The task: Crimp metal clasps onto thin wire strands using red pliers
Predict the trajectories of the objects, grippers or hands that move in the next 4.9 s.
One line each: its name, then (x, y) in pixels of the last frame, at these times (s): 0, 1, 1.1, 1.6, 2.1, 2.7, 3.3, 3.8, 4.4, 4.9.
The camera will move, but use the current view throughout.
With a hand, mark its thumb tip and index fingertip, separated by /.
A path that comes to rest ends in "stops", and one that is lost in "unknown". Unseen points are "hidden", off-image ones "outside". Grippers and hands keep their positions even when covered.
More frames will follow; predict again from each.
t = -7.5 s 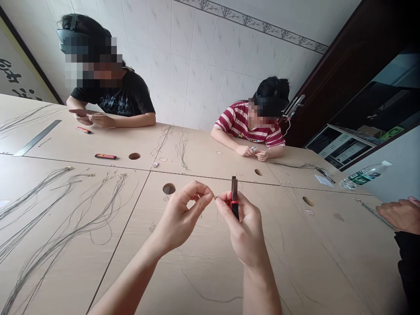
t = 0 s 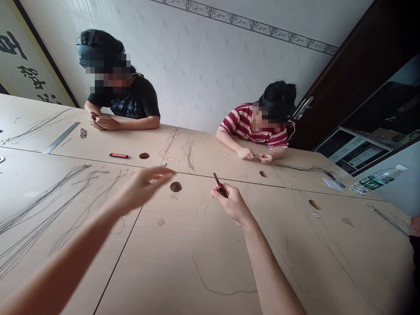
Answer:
red and black pliers: (221, 188) (232, 191) (230, 194) (230, 196) (237, 192) (232, 191) (238, 193) (251, 195) (232, 202) (227, 216)
thin wire strand: (205, 208) (204, 214) (206, 213) (210, 215) (202, 189) (217, 186) (198, 193) (219, 198) (156, 209) (158, 221)
left hand: (177, 175)/(177, 178) (210, 173)/(206, 182) (212, 174)/(206, 184) (214, 175)/(208, 189) (193, 167)/(182, 156) (216, 182)/(217, 189) (201, 171)/(203, 165) (213, 186)/(226, 213) unknown
right hand: (212, 190)/(215, 196) (218, 189)/(218, 191) (214, 193)/(216, 192) (218, 190)/(217, 194) (225, 185)/(225, 193) (219, 187)/(222, 197) (223, 188)/(225, 198) (238, 188)/(235, 198) (218, 198)/(218, 206) (211, 212)/(215, 223)

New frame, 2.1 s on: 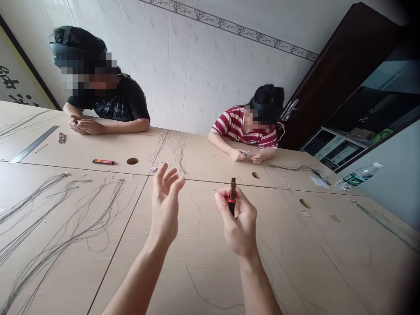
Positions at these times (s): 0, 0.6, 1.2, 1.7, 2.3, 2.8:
red and black pliers: (232, 200) (226, 201) (232, 202) (247, 205) (226, 214) (222, 230)
thin wire strand: (194, 199) (210, 196) (190, 205) (213, 209) (142, 227) (144, 242)
left hand: (184, 176)/(172, 163) (209, 191)/(210, 198) (192, 181)/(195, 173) (205, 197)/(221, 226) unknown
right hand: (218, 194)/(219, 203) (212, 196)/(216, 207) (216, 198)/(219, 208) (233, 198)/(230, 209) (212, 210)/(211, 218) (204, 227)/(209, 239)

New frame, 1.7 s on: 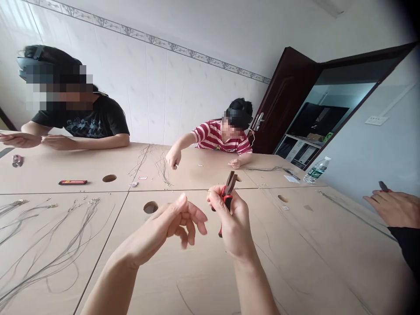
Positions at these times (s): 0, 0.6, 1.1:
red and black pliers: (227, 198) (210, 209) (206, 224)
thin wire strand: (197, 207) (122, 235) (125, 250)
right hand: (214, 192)/(213, 204) (196, 207)/(197, 217) (189, 224)/(194, 236)

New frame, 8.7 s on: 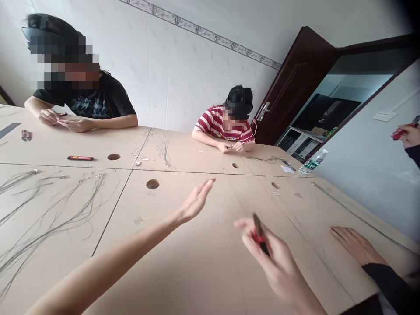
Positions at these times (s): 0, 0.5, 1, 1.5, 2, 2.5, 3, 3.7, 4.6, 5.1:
red and black pliers: (261, 238) (206, 195) (203, 186) (204, 189) (206, 188) (196, 191) (207, 185) (204, 189) (211, 187) (216, 184)
thin wire strand: hidden (180, 241) (168, 227) (169, 231) (169, 234) (169, 233) (171, 232) (173, 232) (187, 229) (160, 243)
left hand: (212, 184)/(216, 180) (186, 194)/(194, 203) (185, 186)/(184, 197) (186, 187)/(186, 198) (185, 190)/(181, 201) (177, 184)/(176, 195) (179, 185)/(177, 197) (183, 187)/(186, 196) (183, 180)/(200, 191) (150, 161)/(127, 184)
right hand: (239, 220)/(238, 221) (192, 195)/(194, 204) (189, 188)/(193, 200) (191, 188)/(196, 200) (192, 186)/(195, 195) (182, 188)/(185, 198) (193, 183)/(194, 190) (191, 187)/(195, 197) (200, 183)/(200, 190) (205, 180)/(208, 190)

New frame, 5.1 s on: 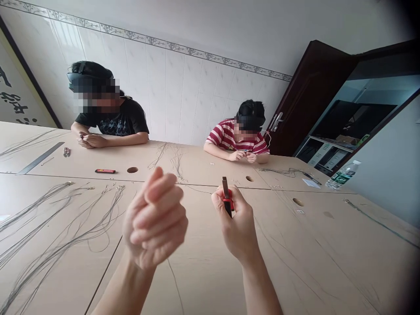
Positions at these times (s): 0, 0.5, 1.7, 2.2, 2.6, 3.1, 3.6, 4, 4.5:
red and black pliers: (227, 199) (219, 209) (218, 206) (226, 201) (227, 200) (233, 198) (229, 197) (214, 205) (213, 206)
thin wire strand: (169, 261) (183, 199) (190, 195) (211, 194) (211, 195) (214, 197) (210, 192) (200, 184) (206, 186)
left hand: (163, 176)/(141, 199) (112, 160)/(133, 148) (150, 158)/(171, 150) (208, 185)/(206, 202) (208, 188)/(204, 200) (210, 192)/(204, 204) (205, 185)/(200, 196) (196, 175)/(193, 188) (204, 179)/(201, 194)
right hand: (216, 195)/(219, 206) (206, 204)/(208, 213) (210, 201)/(209, 207) (217, 196)/(216, 201) (217, 195)/(216, 198) (220, 193)/(222, 204) (215, 193)/(217, 203) (203, 206)/(202, 208) (204, 209)/(207, 215)

